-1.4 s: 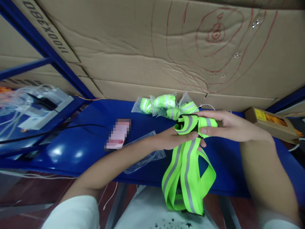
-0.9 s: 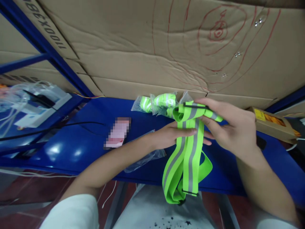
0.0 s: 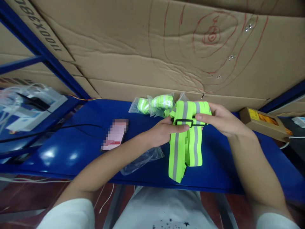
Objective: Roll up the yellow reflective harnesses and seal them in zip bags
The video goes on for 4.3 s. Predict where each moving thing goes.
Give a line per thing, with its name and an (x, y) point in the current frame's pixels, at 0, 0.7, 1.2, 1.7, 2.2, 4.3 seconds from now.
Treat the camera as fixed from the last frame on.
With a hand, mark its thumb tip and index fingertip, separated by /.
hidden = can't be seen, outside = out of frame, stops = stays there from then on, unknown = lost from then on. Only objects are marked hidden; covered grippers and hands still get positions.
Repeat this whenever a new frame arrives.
yellow reflective harness: (188, 134) (185, 133) (181, 128) (185, 128) (190, 128) (214, 130)
left hand: (194, 128)/(195, 120) (193, 129)/(202, 133) (191, 118)/(197, 121) (193, 138)/(194, 127) (185, 132)/(195, 128) unknown
right hand: (195, 118)/(188, 111) (194, 123)/(187, 112) (194, 137)/(182, 110) (188, 129)/(183, 113) (195, 120)/(190, 104) (224, 122)/(211, 106)

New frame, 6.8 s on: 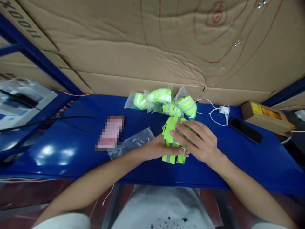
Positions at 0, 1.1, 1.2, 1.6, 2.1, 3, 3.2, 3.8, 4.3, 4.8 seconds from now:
yellow reflective harness: (173, 139) (179, 133) (178, 129) (176, 130) (179, 138) (179, 152) (179, 144) (184, 139) (183, 147) (180, 145)
clear zip bag: (132, 146) (132, 146) (132, 146) (132, 146) (132, 146) (132, 146) (132, 146) (156, 135) (157, 142) (157, 140)
left hand: (185, 152)/(188, 146) (177, 142)/(176, 118) (174, 136)/(176, 117) (179, 132)/(170, 115) (184, 155)/(179, 123) (177, 139)/(182, 125) (165, 160)/(167, 128) (173, 149)/(174, 124) (175, 164)/(178, 128) (179, 162)/(179, 127)
right hand: (181, 141)/(172, 134) (187, 136)/(179, 126) (188, 135)/(178, 128) (185, 137)/(190, 114) (176, 141)/(176, 127) (172, 147)/(168, 133) (176, 139)/(176, 125) (180, 133)/(181, 123) (177, 139)/(176, 136) (177, 134)/(178, 129)

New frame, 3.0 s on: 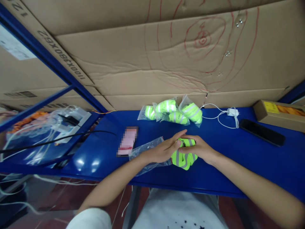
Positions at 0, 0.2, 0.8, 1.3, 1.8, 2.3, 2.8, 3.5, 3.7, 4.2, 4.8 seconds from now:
yellow reflective harness: (184, 155) (184, 148) (190, 143) (189, 151) (186, 149) (183, 144) (181, 146) (156, 147) (153, 150) (167, 141) (162, 159)
clear zip bag: (149, 153) (149, 153) (161, 140) (163, 146) (164, 145) (159, 143) (158, 147) (159, 147) (159, 148) (166, 141) (160, 154)
left hand: (181, 142)/(186, 130) (172, 163)/(172, 133) (180, 153)/(179, 129) (184, 169)/(183, 133) (188, 166)/(184, 132) (185, 161)/(181, 128) (184, 161)/(181, 129) (181, 149)/(188, 130) (183, 148)/(192, 128) (179, 151)/(180, 122) (170, 146)/(169, 141)
right hand: (178, 150)/(174, 138) (181, 143)/(181, 130) (185, 138)/(186, 128) (183, 143)/(182, 141) (183, 138)/(184, 134) (179, 144)/(185, 132) (181, 146)/(181, 135) (177, 147)/(177, 146) (183, 146)/(173, 156) (182, 152)/(173, 136) (181, 152)/(186, 153)

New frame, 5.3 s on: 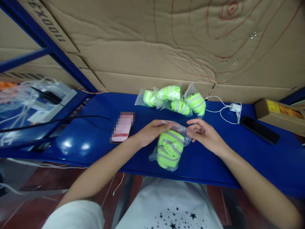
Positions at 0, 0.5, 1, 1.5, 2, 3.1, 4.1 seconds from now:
yellow reflective harness: (170, 149) (175, 143) (189, 154) (193, 155) (178, 144) (180, 149) (183, 155)
clear zip bag: (170, 146) (175, 140) (188, 150) (192, 151) (179, 140) (180, 145) (183, 152)
left hand: (175, 125)/(180, 127) (171, 121)/(175, 114) (170, 141)/(176, 136) (171, 140)/(173, 127) (171, 118)/(172, 122) (178, 128)/(181, 125) (180, 131)/(181, 130)
right hand: (187, 133)/(187, 124) (193, 124)/(195, 129) (194, 123)/(192, 128) (195, 124)/(191, 128) (194, 123)/(192, 122) (191, 128)/(194, 129) (189, 133)/(190, 134)

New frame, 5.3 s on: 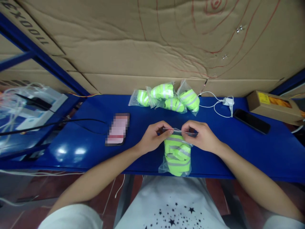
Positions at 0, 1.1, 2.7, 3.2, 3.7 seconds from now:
yellow reflective harness: (178, 155) (178, 159) (180, 146) (179, 146) (183, 138)
clear zip bag: (177, 152) (177, 156) (180, 144) (178, 143) (183, 136)
left hand: (174, 132)/(172, 132) (176, 134)/(176, 135) (170, 123)/(173, 125) (171, 124)/(174, 125) (169, 121)/(172, 125)

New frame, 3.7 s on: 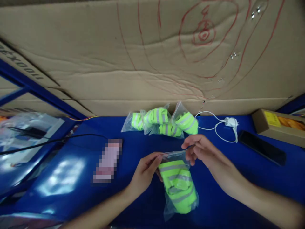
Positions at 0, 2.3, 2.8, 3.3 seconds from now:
yellow reflective harness: (179, 186) (182, 169) (183, 168) (187, 170)
clear zip bag: (179, 183) (181, 166) (182, 166) (184, 167)

